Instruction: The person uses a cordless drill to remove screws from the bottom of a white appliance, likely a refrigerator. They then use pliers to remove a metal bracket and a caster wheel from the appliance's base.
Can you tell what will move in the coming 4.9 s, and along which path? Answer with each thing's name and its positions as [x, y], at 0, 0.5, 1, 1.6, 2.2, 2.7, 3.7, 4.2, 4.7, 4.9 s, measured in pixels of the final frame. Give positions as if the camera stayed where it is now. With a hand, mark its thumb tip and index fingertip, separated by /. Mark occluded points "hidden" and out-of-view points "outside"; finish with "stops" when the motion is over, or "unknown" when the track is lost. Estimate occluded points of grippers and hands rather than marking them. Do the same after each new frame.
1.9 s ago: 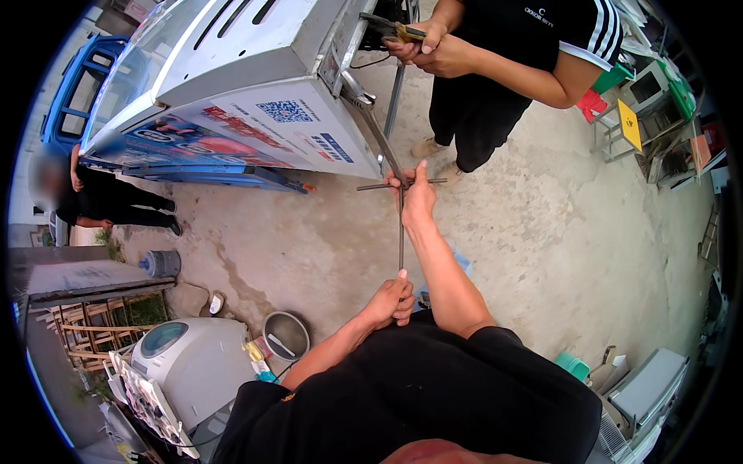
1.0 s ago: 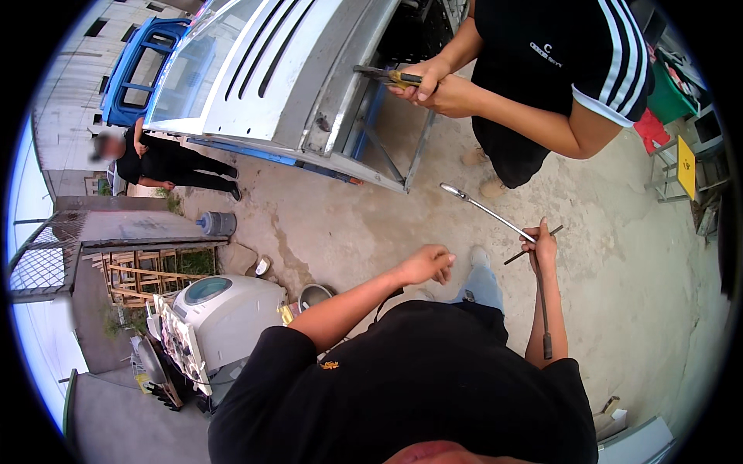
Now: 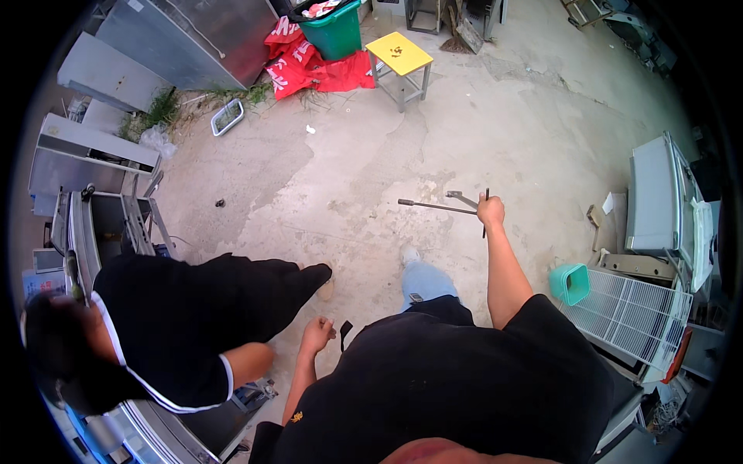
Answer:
T-handle socket wrench and spanner bunch: [464, 206] [464, 152] [470, 92] [429, 41] hidden hidden hidden hidden hidden hidden
green cordless drill: hidden hidden hidden hidden [70, 275] [70, 275] [70, 275] [70, 275] [70, 275] [78, 294]
left hand: [332, 323]/[330, 329] [335, 200]/[333, 209] [301, 113]/[303, 121] [374, 96]/[367, 103] [338, 65]/[320, 70] [277, 104]/[263, 111] [196, 194]/[195, 202] [179, 259]/[186, 255] [279, 238]/[282, 244] [283, 211]/[290, 207]
right hand: [479, 197]/[485, 208] [476, 143]/[469, 151] [474, 79]/[472, 85] [433, 64]/[435, 68] [329, 50]/[325, 55] [256, 97]/[260, 100] [172, 193]/[179, 192] [164, 206]/[169, 224] [94, 233]/[91, 238] [79, 283]/[72, 288]

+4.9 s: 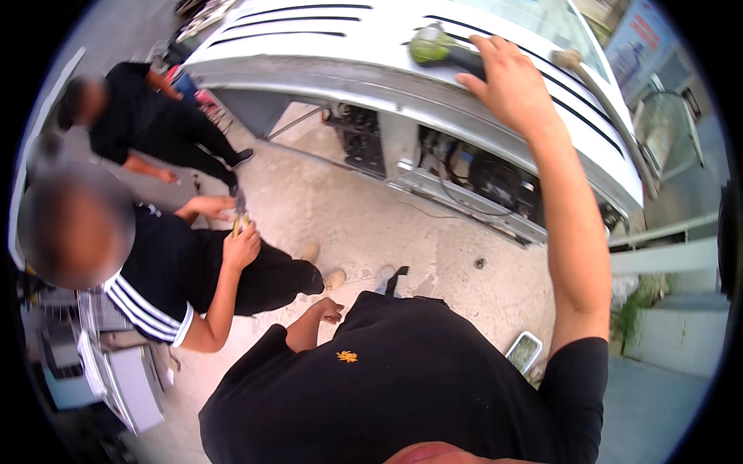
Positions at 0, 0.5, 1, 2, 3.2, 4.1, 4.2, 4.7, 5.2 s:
green cordless drill: [445, 51] [580, 178] [486, 373] [389, 336] [466, 368] [514, 341] [511, 336] [525, 349] [549, 352]
left hand: [344, 305]/[341, 311] [339, 263]/[342, 274] [362, 298]/[361, 300] [393, 311]/[391, 319] [480, 348]/[481, 354] [427, 298]/[432, 289] [417, 301]/[421, 291] [482, 316]/[487, 308] [513, 323]/[509, 323]
right hand: [465, 67]/[478, 43] [560, 175]/[562, 155] [476, 384]/[482, 383] [461, 341]/[463, 342] [483, 362]/[487, 355] [495, 347]/[499, 340] [497, 341]/[503, 335] [516, 362]/[517, 350] [533, 366]/[535, 353]

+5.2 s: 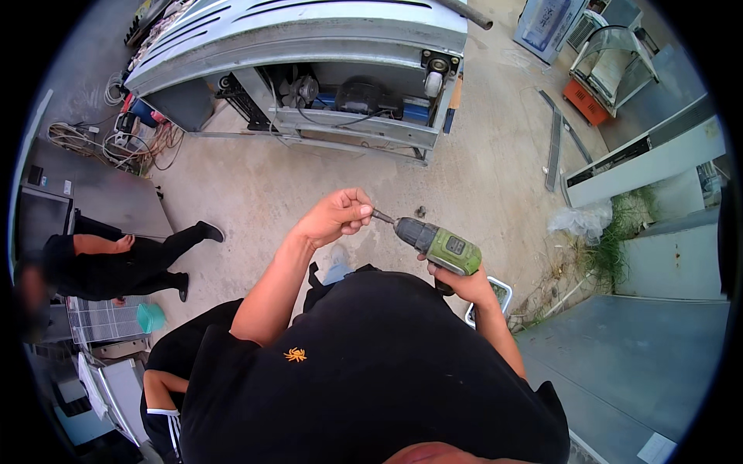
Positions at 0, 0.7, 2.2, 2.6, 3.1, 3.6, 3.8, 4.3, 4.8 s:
green cordless drill: [443, 247] [427, 169] [422, 136] [391, 175] [338, 235] [286, 213] [264, 206] [225, 196] [218, 207]
left hand: [368, 208]/[368, 211] [424, 92]/[435, 102] [346, 171]/[350, 178] [342, 180]/[352, 180] [272, 225]/[282, 225] [237, 226]/[238, 232] [223, 221]/[225, 229] [190, 224]/[198, 233] [177, 239]/[186, 237]
right hand: [430, 270]/[429, 253] [399, 176]/[410, 167] [415, 147]/[428, 129] [385, 190]/[395, 170] [339, 256]/[338, 246] [288, 234]/[283, 227] [270, 227]/[263, 219] [235, 211]/[227, 209] [225, 220]/[223, 216]

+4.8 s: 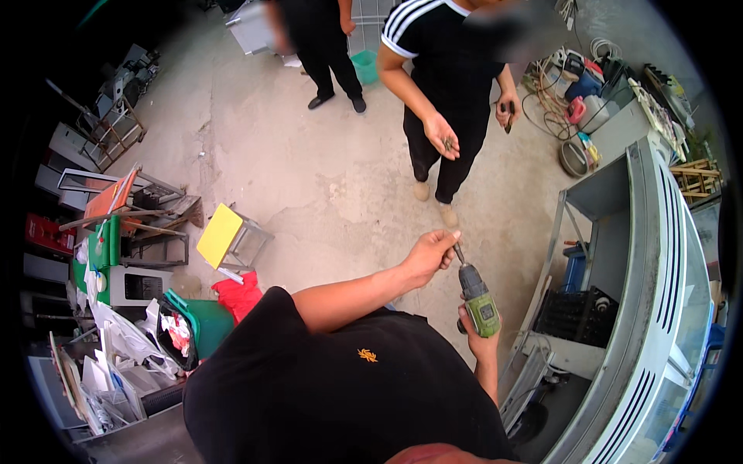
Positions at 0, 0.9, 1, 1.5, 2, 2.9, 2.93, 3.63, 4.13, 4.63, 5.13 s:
green cordless drill: [478, 303] [448, 313] [453, 316] [479, 347] [527, 391] [554, 285] [555, 279] [591, 214] [580, 187] [601, 179] [605, 177]
swivel caster wheel with metal plate: [601, 303] [601, 303] [601, 303] [601, 303] [599, 288] [540, 192] [538, 187] [622, 160] [629, 171] stops
left hand: [458, 234]/[457, 246] [432, 244]/[439, 258] [445, 244]/[450, 259] [509, 275]/[507, 292] [599, 302]/[602, 287] [551, 195]/[548, 198] [549, 190]/[546, 194] [630, 159]/[626, 157] [633, 174]/[631, 160] [635, 173]/[634, 158] [637, 163]/[632, 165]
right hand: [461, 311]/[467, 307] [437, 327]/[452, 303] [438, 328]/[456, 305] [459, 346]/[475, 338] [515, 378]/[526, 374] [538, 266]/[549, 270] [538, 260]/[549, 263] [575, 198]/[583, 198] [569, 168]/[578, 176] [593, 163]/[593, 171] [594, 161]/[601, 169]

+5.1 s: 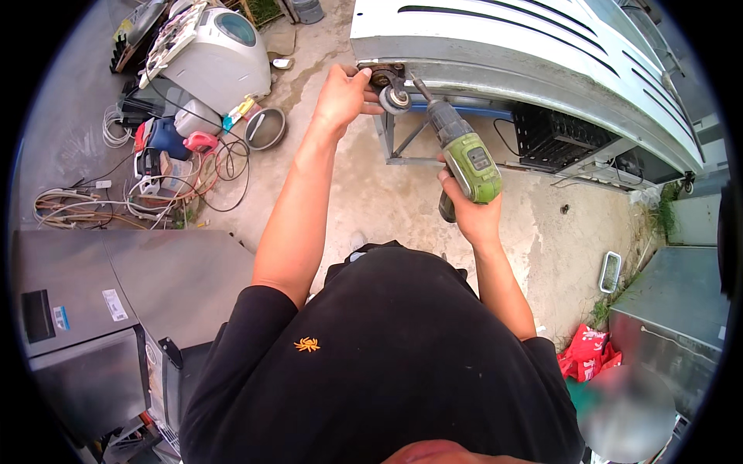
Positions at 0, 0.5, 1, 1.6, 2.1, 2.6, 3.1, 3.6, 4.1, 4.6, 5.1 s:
green cordless drill: [467, 157] [455, 164] [428, 209] [420, 245] [429, 265] [405, 246] [396, 230] [397, 223] [383, 180] [383, 192] [379, 190]
swivel caster wheel with metal plate: [390, 88] [391, 85] [388, 85] [390, 76] [388, 73] [391, 79] [391, 76] [392, 77] [388, 70] [384, 66] [366, 46]
left hand: [371, 67]/[362, 73] [381, 72]/[368, 76] [387, 74]/[371, 66] [370, 68]/[380, 55] [369, 70]/[377, 50] [375, 73]/[384, 55] [370, 69]/[383, 46] [366, 68]/[385, 46] [362, 63]/[382, 43] [355, 58]/[376, 36] [347, 40]/[364, 19]
right hand: [442, 176]/[446, 160] [426, 182]/[432, 162] [395, 214]/[404, 198] [389, 254]/[402, 237] [399, 267]/[412, 254] [376, 249]/[390, 236] [366, 235]/[384, 225] [364, 233]/[398, 219] [349, 195]/[398, 179] [354, 205]/[402, 191] [347, 202]/[396, 192]

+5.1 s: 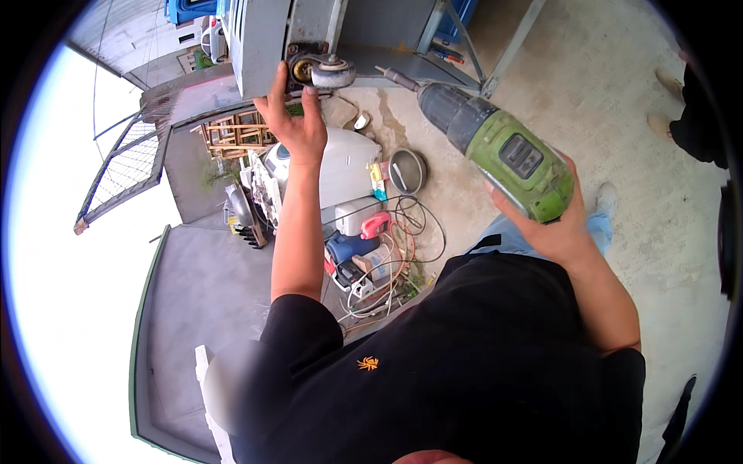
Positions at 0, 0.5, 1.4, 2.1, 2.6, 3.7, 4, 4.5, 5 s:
green cordless drill: [505, 154] [498, 153] [497, 151] [499, 140] [496, 134] [500, 136] [506, 133] [503, 132] [499, 135]
swivel caster wheel with metal plate: [317, 71] [302, 24] [365, 58] [386, 54] [393, 56] [392, 56] stops
left hand: [307, 86]/[283, 65] [291, 47]/[269, 29] [348, 77]/[327, 53] [362, 74]/[344, 49] [370, 76]/[351, 48] stops
right hand: [491, 201]/[523, 135] [467, 190]/[503, 154] [487, 198]/[483, 158] [495, 184]/[489, 141] [492, 177]/[485, 131] [492, 182]/[484, 138] [495, 182]/[488, 134] stops

